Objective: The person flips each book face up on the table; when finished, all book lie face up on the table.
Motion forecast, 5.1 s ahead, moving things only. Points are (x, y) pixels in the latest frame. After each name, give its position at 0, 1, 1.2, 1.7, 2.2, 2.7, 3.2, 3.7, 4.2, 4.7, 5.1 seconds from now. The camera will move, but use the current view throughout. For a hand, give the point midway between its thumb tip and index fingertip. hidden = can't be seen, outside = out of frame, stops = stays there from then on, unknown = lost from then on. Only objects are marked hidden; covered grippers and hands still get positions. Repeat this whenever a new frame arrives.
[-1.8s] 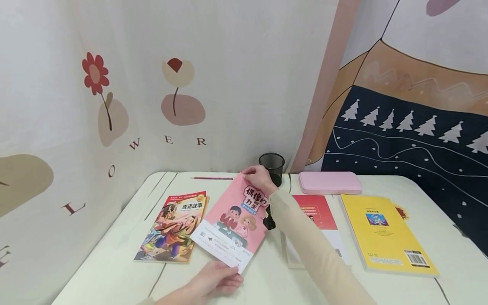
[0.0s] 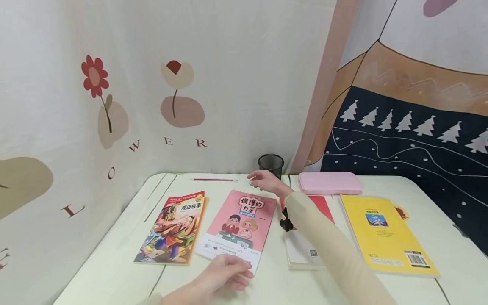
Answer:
left hand: (243, 268) (203, 226) (202, 227) (202, 233) (201, 246) (196, 259) (196, 261) (197, 262) (198, 259) (204, 243) (223, 237)
right hand: (242, 181) (268, 197) (268, 198) (263, 200) (257, 199) (261, 202) (260, 203) (260, 203) (256, 199) (260, 194) (273, 196)

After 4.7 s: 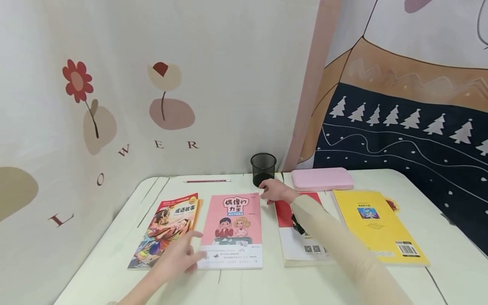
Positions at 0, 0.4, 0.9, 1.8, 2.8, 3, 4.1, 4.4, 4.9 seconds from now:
left hand: (199, 246) (217, 239) (238, 239) (262, 248) (276, 249) (277, 250) (277, 250) (277, 250) (279, 244)
right hand: (253, 194) (266, 195) (287, 199) (312, 198) (308, 197) (308, 197) (313, 196) (316, 192) (325, 189)

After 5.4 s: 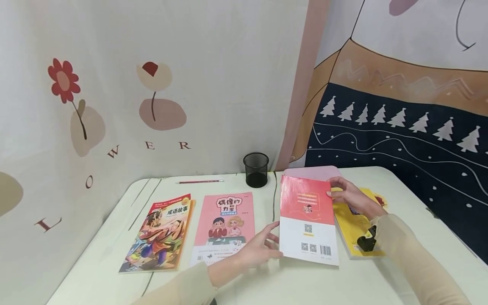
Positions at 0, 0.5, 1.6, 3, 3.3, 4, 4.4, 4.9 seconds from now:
thick red and white book: (307, 219) (309, 218) (312, 212) (315, 211) (315, 211) (313, 210) (309, 209) (306, 210)
left hand: (275, 238) (274, 234) (273, 235) (284, 244) (285, 247) (285, 249) (287, 252) (286, 253)
right hand: (320, 187) (321, 185) (327, 174) (325, 166) (325, 165) (324, 165) (322, 166) (319, 167)

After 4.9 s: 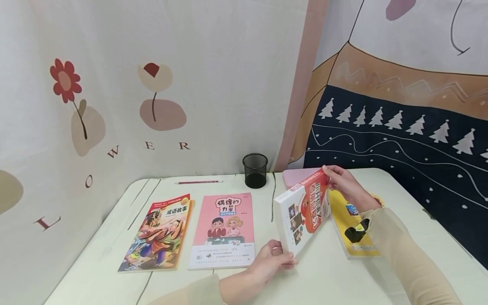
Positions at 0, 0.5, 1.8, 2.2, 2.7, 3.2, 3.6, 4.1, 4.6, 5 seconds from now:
thick red and white book: (304, 210) (304, 213) (298, 220) (296, 223) (296, 227) stops
left hand: (285, 252) (287, 253) (295, 271) (299, 277) (300, 279) (294, 277) (280, 254) (263, 234) (257, 233) (259, 235)
right hand: (317, 168) (315, 172) (293, 180) (284, 186) (280, 191) (284, 185) (302, 182) (317, 194) (321, 203) (323, 205)

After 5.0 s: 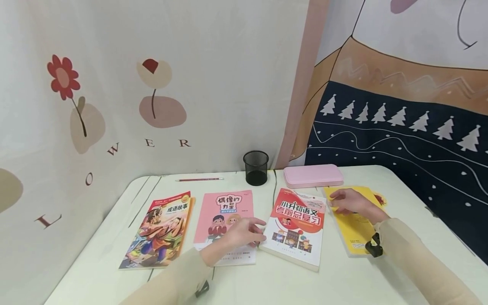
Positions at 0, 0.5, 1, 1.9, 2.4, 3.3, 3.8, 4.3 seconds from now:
left hand: (260, 233) (260, 234) (261, 238) (263, 246) (263, 245) (265, 241) (272, 231) (293, 231)
right hand: (324, 203) (319, 204) (313, 203) (301, 197) (300, 196) (303, 193) (330, 190) (354, 190)

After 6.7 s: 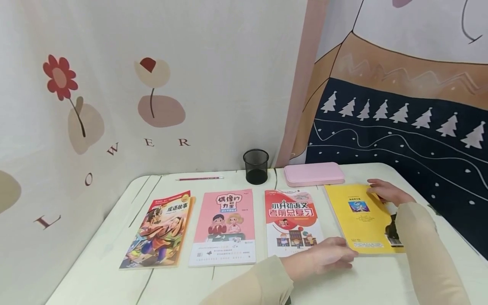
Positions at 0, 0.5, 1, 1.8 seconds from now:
yellow book: (364, 217) (366, 217) (368, 216) (375, 213)
right hand: (360, 187) (366, 184) (369, 182) (383, 176)

